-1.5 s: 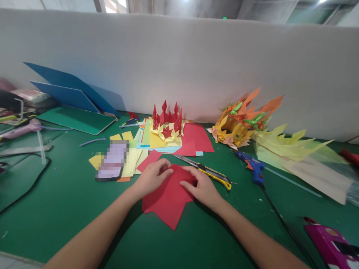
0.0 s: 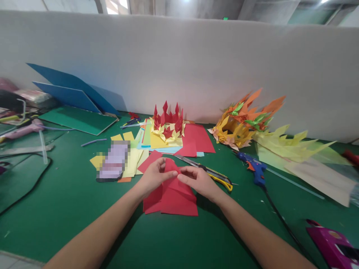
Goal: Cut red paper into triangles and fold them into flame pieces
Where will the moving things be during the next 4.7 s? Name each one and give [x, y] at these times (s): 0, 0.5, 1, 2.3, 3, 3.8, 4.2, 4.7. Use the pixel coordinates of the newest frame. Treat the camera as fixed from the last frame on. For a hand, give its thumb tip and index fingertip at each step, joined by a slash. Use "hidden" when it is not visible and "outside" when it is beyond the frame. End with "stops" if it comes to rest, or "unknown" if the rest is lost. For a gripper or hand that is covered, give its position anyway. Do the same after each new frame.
red paper sheet: [177, 191] [178, 189] [179, 191] [180, 196] [179, 200] [176, 206] [176, 207] [179, 192]
left hand: [179, 171]/[174, 166] [177, 172]/[172, 166] [178, 177]/[175, 167] [178, 183]/[175, 175] [173, 188]/[182, 182] [171, 194]/[188, 182] [171, 194]/[190, 181] [173, 183]/[183, 165]
right hand: [176, 177]/[177, 178] [176, 177]/[175, 176] [176, 177]/[174, 177] [179, 170]/[178, 172] [181, 167]/[184, 172] [184, 169]/[187, 171] [183, 165]/[185, 169] [180, 168]/[183, 172]

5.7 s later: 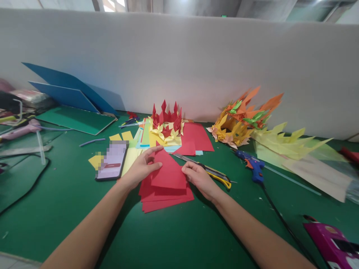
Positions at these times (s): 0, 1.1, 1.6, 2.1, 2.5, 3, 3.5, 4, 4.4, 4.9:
red paper sheet: [169, 172] [180, 165] [180, 169] [183, 180] [185, 193] [185, 192] [184, 192] [183, 196] [172, 179] [161, 160]
left hand: [164, 163]/[164, 148] [168, 163]/[165, 147] [166, 168]/[167, 150] [170, 171]/[175, 154] [176, 183]/[183, 162] [173, 189]/[184, 162] [175, 186]/[185, 161] [174, 190]/[185, 164] [164, 174]/[171, 150] [153, 159]/[153, 137]
right hand: [181, 169]/[185, 173] [182, 167]/[183, 160] [207, 150]/[185, 157] [184, 180]/[180, 181] [179, 181]/[177, 183] [178, 182]/[178, 184] [176, 181]/[178, 184] [181, 166]/[177, 172] [180, 174]/[181, 179] [182, 174]/[180, 180]

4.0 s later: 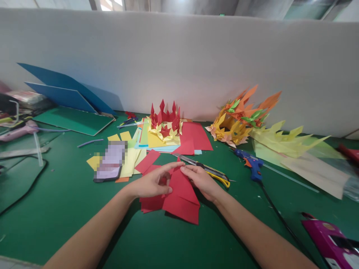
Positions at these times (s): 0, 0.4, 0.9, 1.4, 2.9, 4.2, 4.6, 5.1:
red paper sheet: [182, 196] [171, 179] [160, 160] [180, 160] [168, 186] [167, 183] stops
left hand: [172, 190]/[184, 164] [163, 174]/[169, 150] [152, 160]/[151, 137] [172, 165]/[161, 142] [167, 169]/[172, 175] [164, 178]/[167, 181] stops
right hand: [179, 166]/[176, 172] [178, 174]/[179, 179] [180, 174]/[178, 179] [178, 173]/[175, 160] [181, 191]/[174, 192] [171, 175]/[178, 179] [174, 176]/[178, 178] [174, 176]/[178, 179]

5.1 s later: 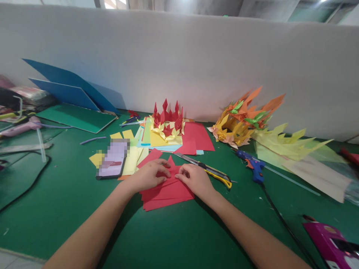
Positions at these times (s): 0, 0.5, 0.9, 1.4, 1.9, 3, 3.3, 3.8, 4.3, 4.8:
red paper sheet: [168, 182] [168, 181] [168, 182] [166, 183] [159, 187] [169, 181] [170, 181] [171, 177] stops
yellow utility knife: [206, 170] [206, 170] [206, 170] [206, 170] [206, 170] [196, 163] [195, 168] [199, 175] [199, 176] [198, 178]
right hand: [176, 175]/[180, 178] [176, 176]/[181, 178] [178, 177]/[183, 179] [167, 183]/[173, 185] [156, 187]/[158, 184] [199, 167]/[193, 159] [200, 170]/[190, 165] [191, 176]/[184, 175] [191, 177]/[183, 176] [194, 179]/[185, 179]

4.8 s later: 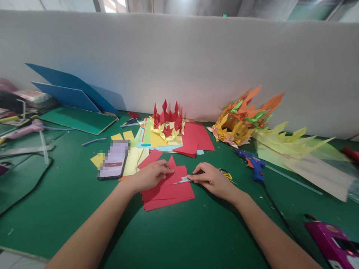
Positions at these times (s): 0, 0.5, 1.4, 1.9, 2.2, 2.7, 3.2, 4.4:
red paper sheet: [169, 179] [169, 179] [171, 176] [170, 176] [170, 175] [173, 172] [175, 169] [189, 140]
yellow utility knife: [199, 178] [195, 180] [189, 183] [187, 184] [184, 185] [186, 185] stops
left hand: [164, 174]/[174, 176] [163, 174]/[174, 175] [164, 174]/[175, 175] [164, 174]/[174, 176] [163, 173]/[173, 176] [171, 182]/[172, 165] [169, 181]/[177, 167] [151, 156]/[155, 157]
right hand: [194, 179]/[186, 179] [189, 181]/[180, 182] [184, 185]/[176, 185] [181, 185]/[173, 185] [176, 188]/[170, 187] [187, 183]/[180, 184] [184, 168]/[171, 160] [193, 153]/[188, 144]

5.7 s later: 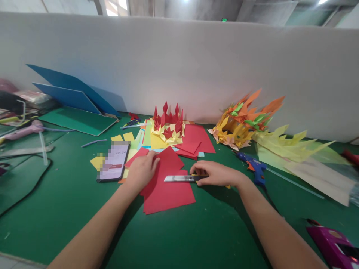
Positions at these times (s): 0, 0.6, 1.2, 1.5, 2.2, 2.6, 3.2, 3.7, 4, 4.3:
red paper sheet: [165, 170] [166, 163] [171, 175] [171, 178] [175, 185] stops
yellow utility knife: [195, 178] [212, 174] stops
small red paper strips: [136, 157] [136, 157] [136, 157] [136, 157] [136, 157] [151, 157] [148, 157] [146, 155] [143, 158] [143, 158]
left hand: [157, 159]/[155, 158] [158, 152]/[155, 155] [167, 157]/[165, 166] unknown
right hand: [199, 184]/[193, 178] [183, 161]/[183, 153] [176, 170]/[165, 162] [173, 173]/[167, 166] [172, 175]/[170, 171] stops

